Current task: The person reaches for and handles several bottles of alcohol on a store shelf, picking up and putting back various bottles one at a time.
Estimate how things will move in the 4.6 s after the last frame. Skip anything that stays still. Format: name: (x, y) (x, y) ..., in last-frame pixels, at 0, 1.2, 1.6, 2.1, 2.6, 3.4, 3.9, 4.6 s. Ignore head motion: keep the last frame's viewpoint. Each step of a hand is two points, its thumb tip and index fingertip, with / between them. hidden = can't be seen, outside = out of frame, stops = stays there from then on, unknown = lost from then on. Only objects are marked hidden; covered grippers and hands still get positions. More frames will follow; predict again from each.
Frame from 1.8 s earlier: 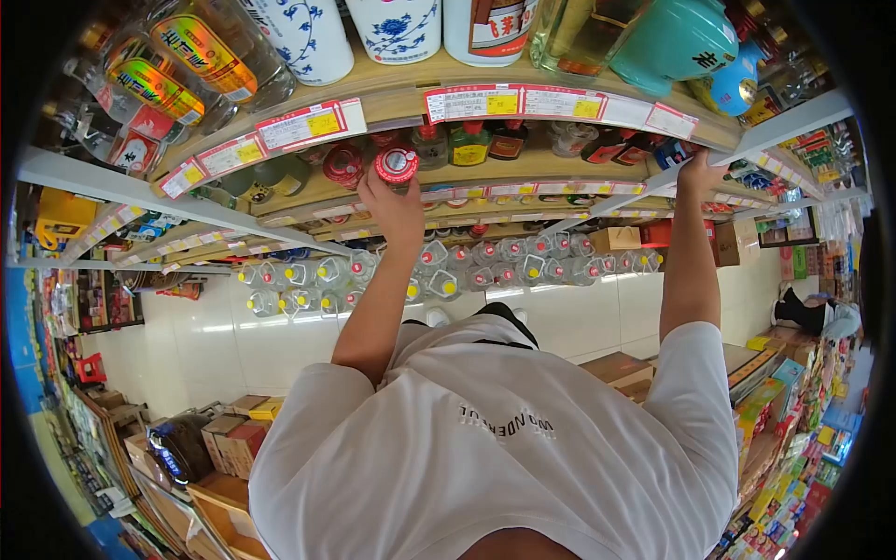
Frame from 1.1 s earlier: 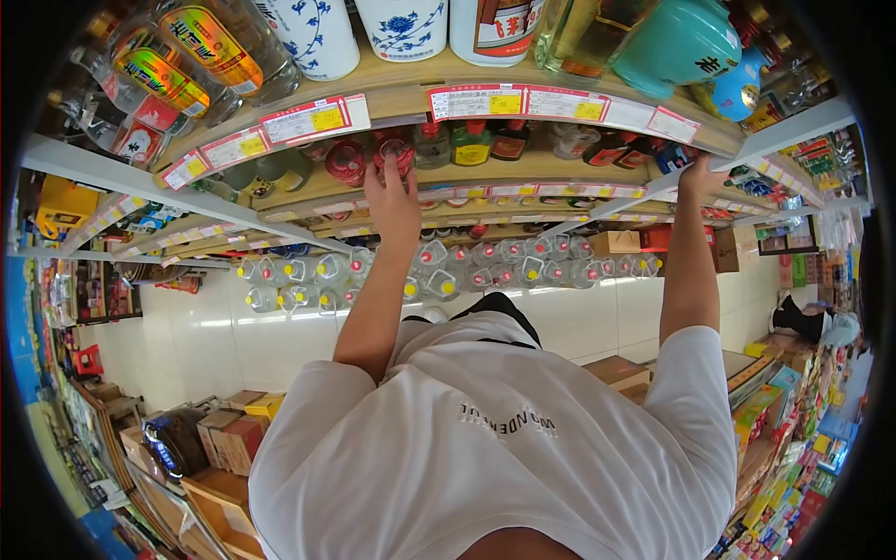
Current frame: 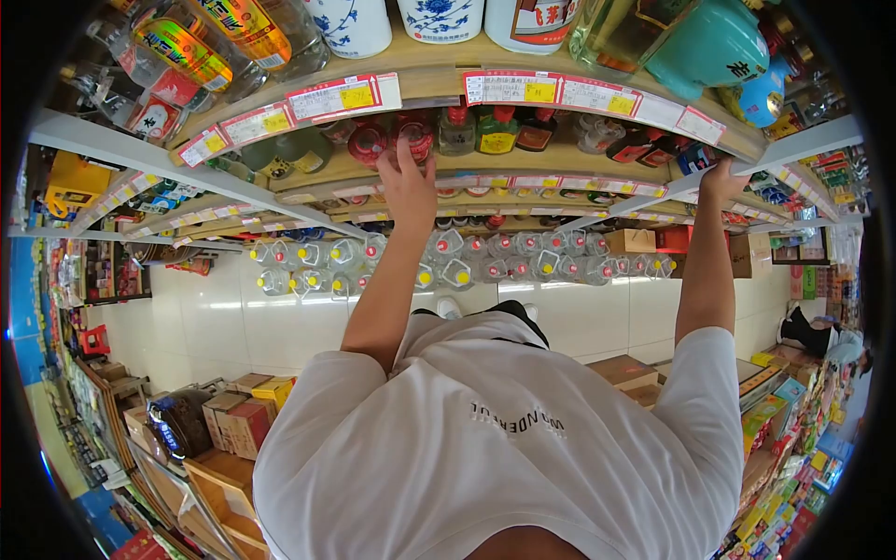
left hand: (431, 159)/(406, 136) (381, 164)/(353, 152) (408, 175)/(374, 153) (425, 155)/(408, 136) (457, 121)/(431, 100) (473, 117)/(454, 94) (474, 115)/(450, 92) (515, 112)/(495, 86)

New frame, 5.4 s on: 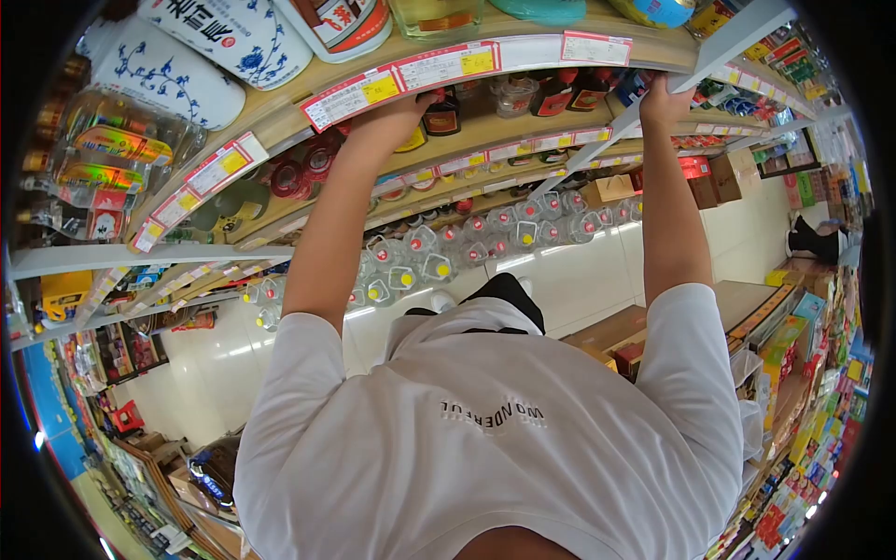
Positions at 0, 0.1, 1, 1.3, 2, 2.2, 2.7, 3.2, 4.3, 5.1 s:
left hand: (440, 96)/(421, 72) (441, 96)/(424, 73) (453, 99)/(428, 72) (452, 98)/(432, 73) (528, 82)/(510, 56) (524, 92)/(509, 73) (528, 89)/(514, 74) (522, 95)/(511, 77) (522, 91)/(510, 73) (574, 81)/(553, 55)

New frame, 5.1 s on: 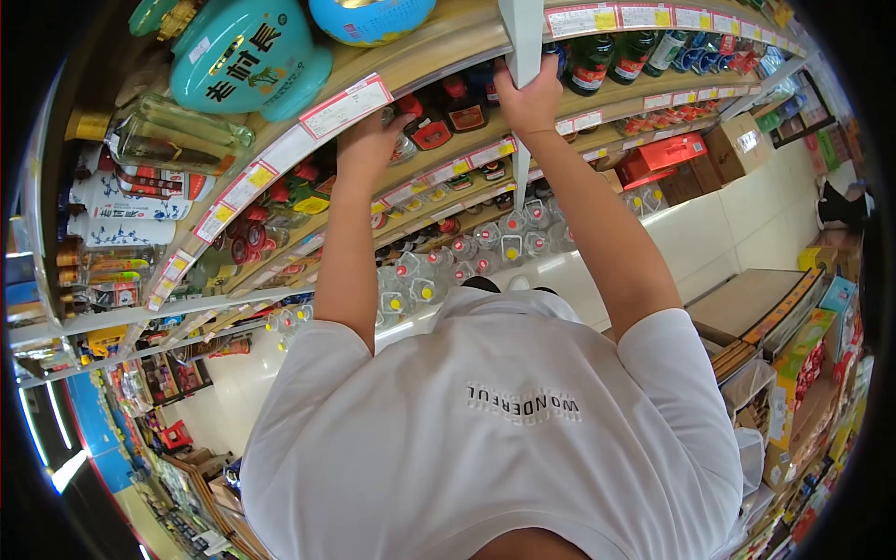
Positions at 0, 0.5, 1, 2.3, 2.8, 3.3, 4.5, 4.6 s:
left hand: (410, 117)/(387, 97) (418, 112)/(400, 95) (416, 112)/(400, 97) (418, 113)/(401, 100) (417, 114)/(400, 102) (416, 113)/(396, 103) (456, 87)/(449, 75) (456, 86)/(448, 74)

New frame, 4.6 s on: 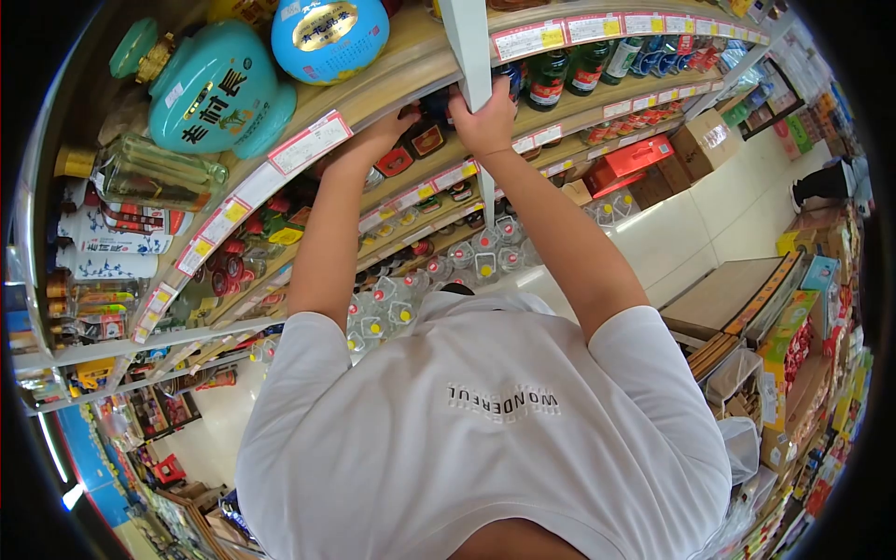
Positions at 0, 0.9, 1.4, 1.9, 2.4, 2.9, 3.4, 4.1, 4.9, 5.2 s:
clear bottle with green-and-white label and black cap: (623, 57) (623, 57) (623, 57) (623, 57) (623, 57) (620, 52) (613, 65) (629, 55) (709, 138) (729, 161)
left hand: (415, 114)/(408, 102) (421, 250)/(422, 242) (392, 267)/(388, 262) (573, 207)/(570, 199) (670, 106)/(656, 78) (649, 60)/(617, 35) (634, 55)/(607, 37) (657, 57)/(632, 40) (736, 138)/(716, 128) (754, 165)/(735, 152)

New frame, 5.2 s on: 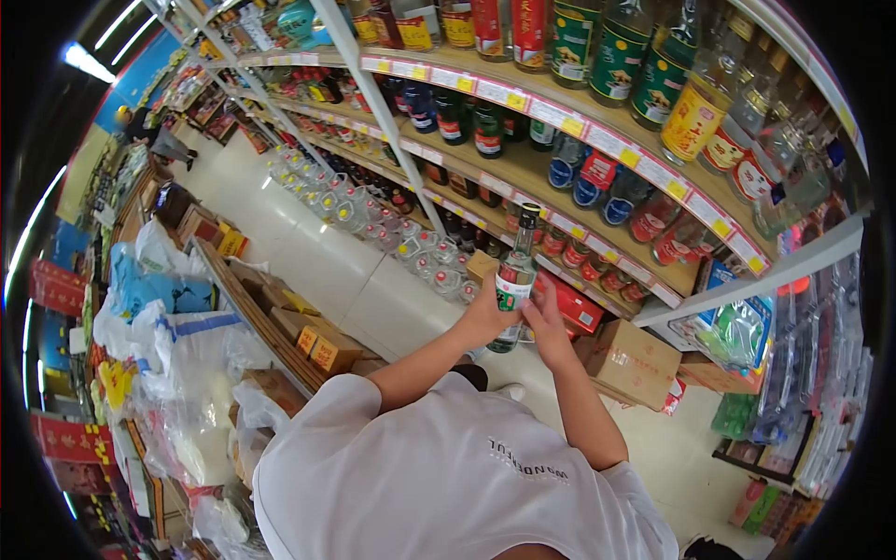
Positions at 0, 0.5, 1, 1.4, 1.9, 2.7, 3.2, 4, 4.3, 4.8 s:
clear bottle with green-and-white label and black cap: (514, 287) (502, 271) (475, 228) (440, 211) (454, 218) (516, 257) (537, 292) (519, 272) (481, 237) (386, 205)
clear bottle with red label and red cap: (678, 241) (678, 241) (678, 241) (678, 241) (678, 241) (678, 241) (677, 246) (680, 273) (624, 272) (508, 195)
left hand: (523, 309)/(509, 271) (504, 295)/(493, 253) (444, 196)/(473, 206) (418, 183)/(445, 194) (438, 188)/(468, 217) (509, 229)/(544, 251) (530, 264)/(565, 285) (509, 244)/(542, 273) (466, 208)/(499, 238) (364, 183)/(397, 192)
right hand: (523, 302)/(535, 275) (489, 273)/(506, 257) (474, 205)/(477, 204) (431, 186)/(439, 188) (466, 200)/(467, 198) (684, 252)/(706, 253) (681, 230)/(710, 226) (666, 265)/(695, 258) (615, 257)/(651, 248) (509, 158)/(522, 155)

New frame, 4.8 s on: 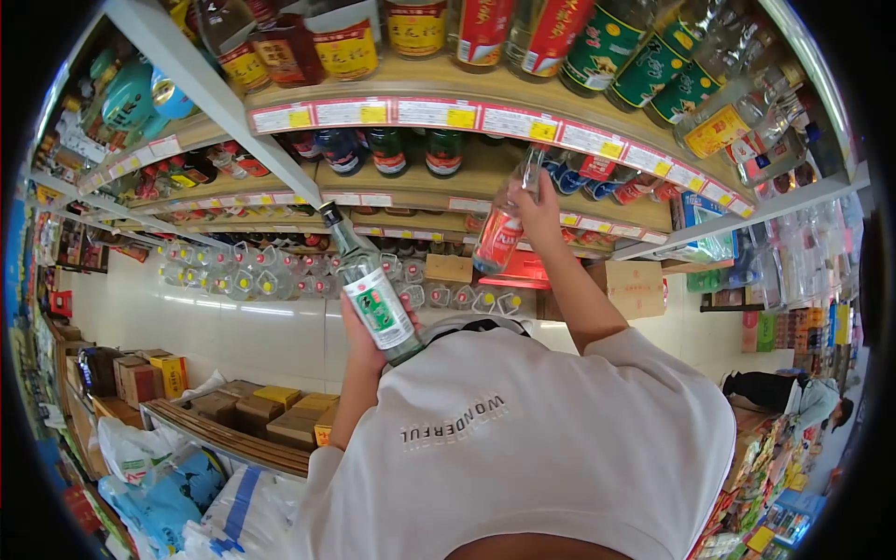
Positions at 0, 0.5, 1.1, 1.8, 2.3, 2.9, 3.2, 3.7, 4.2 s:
clear bottle with green-and-white label and black cap: (374, 297) (316, 322) (313, 324) (431, 288) (621, 286) (674, 234) (686, 219) (678, 207) (672, 205)
clear bottle with red label and red cap: (507, 221) (490, 156) stops
left hand: (341, 291)/(390, 281) (289, 323)/(327, 298) (286, 326)/(324, 306) (394, 280)/(442, 278) (592, 277)/(592, 274) (625, 297)/(616, 293) (618, 304)/(613, 299) (606, 299)/(604, 292) (607, 305)/(604, 297)
right hand: (512, 188)/(519, 176) (489, 133)/(496, 119) (483, 134)/(496, 120) (474, 287)/(468, 256) (628, 288)/(623, 260) (674, 225)/(676, 206) (689, 203)/(691, 186) (676, 198)/(683, 179) (669, 198)/(681, 176)

